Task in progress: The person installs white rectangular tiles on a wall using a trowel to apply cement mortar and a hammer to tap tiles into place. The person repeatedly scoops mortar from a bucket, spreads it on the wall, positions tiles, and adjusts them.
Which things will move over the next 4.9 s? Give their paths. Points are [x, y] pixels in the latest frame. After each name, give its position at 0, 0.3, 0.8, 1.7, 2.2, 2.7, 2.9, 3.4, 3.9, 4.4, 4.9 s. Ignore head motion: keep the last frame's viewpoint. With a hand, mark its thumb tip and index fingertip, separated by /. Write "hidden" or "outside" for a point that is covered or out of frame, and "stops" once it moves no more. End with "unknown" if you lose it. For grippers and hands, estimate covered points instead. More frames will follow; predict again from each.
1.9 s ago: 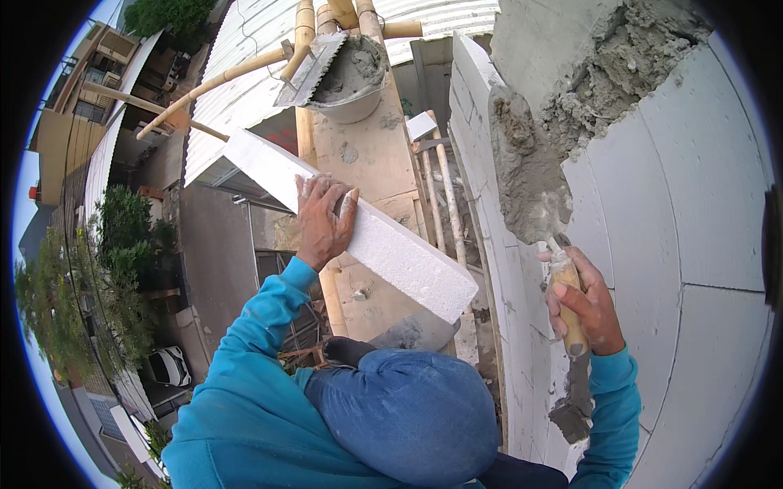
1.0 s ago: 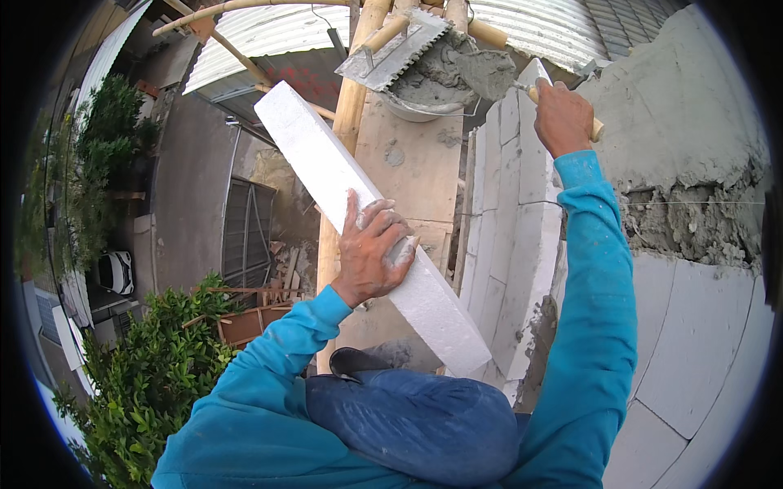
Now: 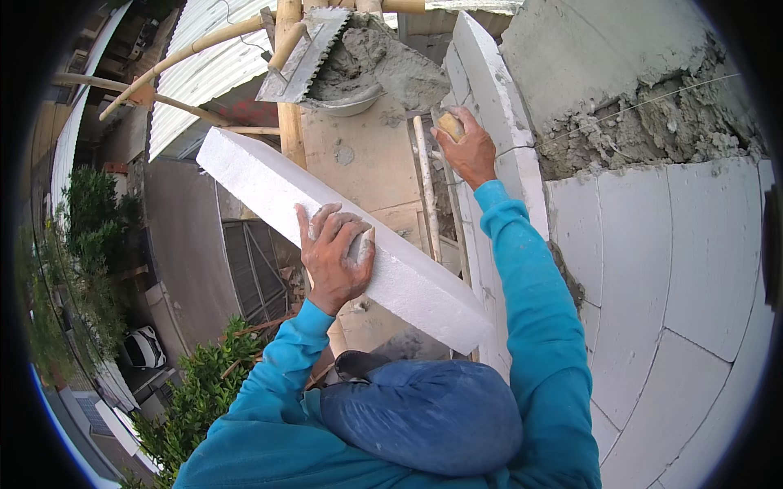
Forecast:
white rectangular block: [346, 236] [372, 254] [385, 267] [375, 256] stops
pointed trowel with wooden handle: [422, 92] [495, 181] [541, 408] [559, 384] [559, 362] [561, 326] [569, 337] [554, 329] [565, 340] [575, 334] [567, 326]
left hand: [368, 237]/[367, 229] [353, 232]/[351, 224] [347, 230]/[342, 217] [340, 215]/[339, 203] stops
right hand: [437, 132]/[449, 113] [513, 237]/[529, 218] [531, 436]/[542, 432] [552, 402]/[558, 399] [550, 381]/[560, 376] [552, 353]/[558, 348] [561, 356]/[562, 348] [543, 351]/[553, 347] [552, 360]/[562, 355] [562, 355]/[569, 348] [555, 344]/[564, 340]

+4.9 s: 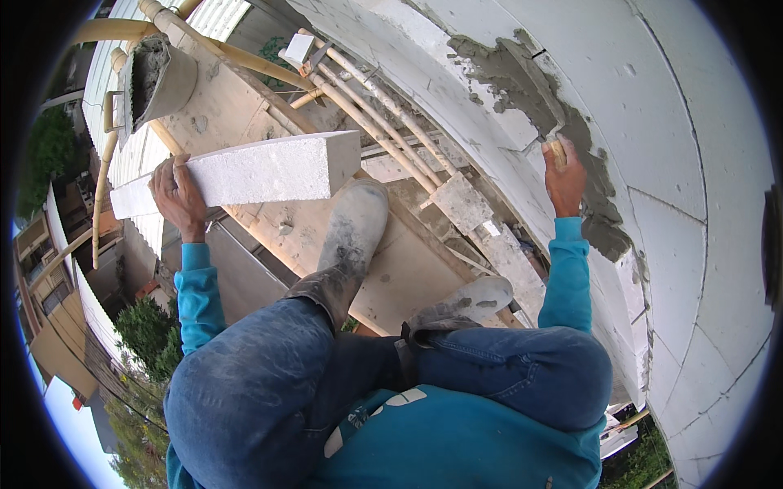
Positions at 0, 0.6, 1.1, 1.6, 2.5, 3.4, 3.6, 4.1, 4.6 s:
white rectangular block: [241, 172] [249, 170] [253, 173] [245, 173] [221, 181] [255, 171] [255, 166] [237, 165] [237, 165]
pointed trowel with wooden handle: [547, 116] [500, 103] [544, 166] [603, 222] [364, 79] [382, 71] [373, 60] [329, 22] [146, 28]
notched rectangular trowel: [121, 104] [121, 104] [121, 104] [121, 104] [121, 104] [121, 104] [121, 104] [114, 120] [150, 200]
left hand: [180, 162]/[184, 156] [179, 163]/[184, 156] [177, 164]/[180, 156] [178, 170]/[183, 161] [114, 207]/[126, 194] [149, 204]/[162, 223] [158, 204]/[170, 221] [116, 118]/[103, 115] [179, 220]/[178, 206]
right hand: [545, 146]/[559, 138] [499, 135]/[511, 127] [537, 193]/[549, 187] [610, 233]/[621, 230] [375, 128]/[380, 122] [375, 86]/[372, 100] [371, 83]/[377, 94] [352, 74]/[364, 50] outside

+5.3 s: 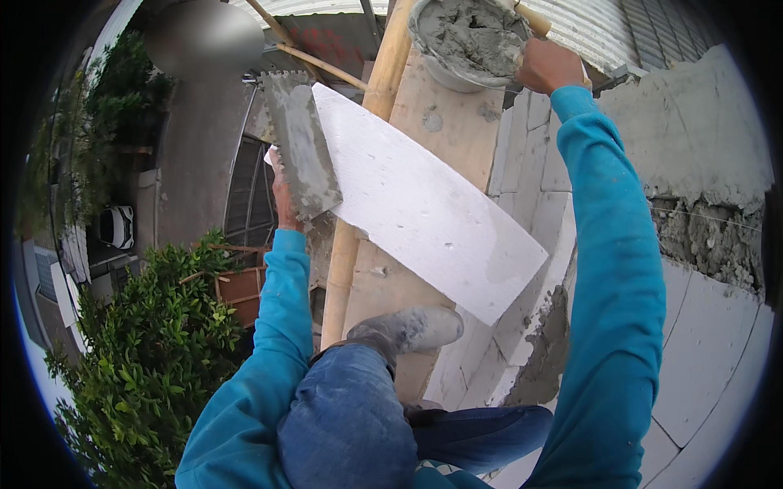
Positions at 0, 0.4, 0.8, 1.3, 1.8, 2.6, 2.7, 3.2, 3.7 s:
pointed trowel with wooden handle: [499, 55] [491, 57] [512, 60] [461, 223] [485, 271] [561, 274] [569, 255] [487, 46] [531, 65]
notched rectangular trowel: [301, 144] [331, 105] [314, 105] [322, 119] stops
left hand: [288, 167]/[299, 159] [299, 113]/[325, 110] [295, 124]/[310, 117] [297, 125]/[312, 118] [299, 124]/[313, 116] [303, 124]/[317, 118] [299, 124]/[313, 120] [306, 127]/[320, 126] [307, 125]/[319, 120]
right hand: [531, 67]/[531, 59] [505, 69]/[514, 80] [536, 73]/[534, 67] [490, 294]/[493, 263] [514, 326]/[521, 306] [549, 341]/[567, 325] [559, 321]/[579, 304] [514, 47]/[518, 41] [570, 108]/[567, 86]

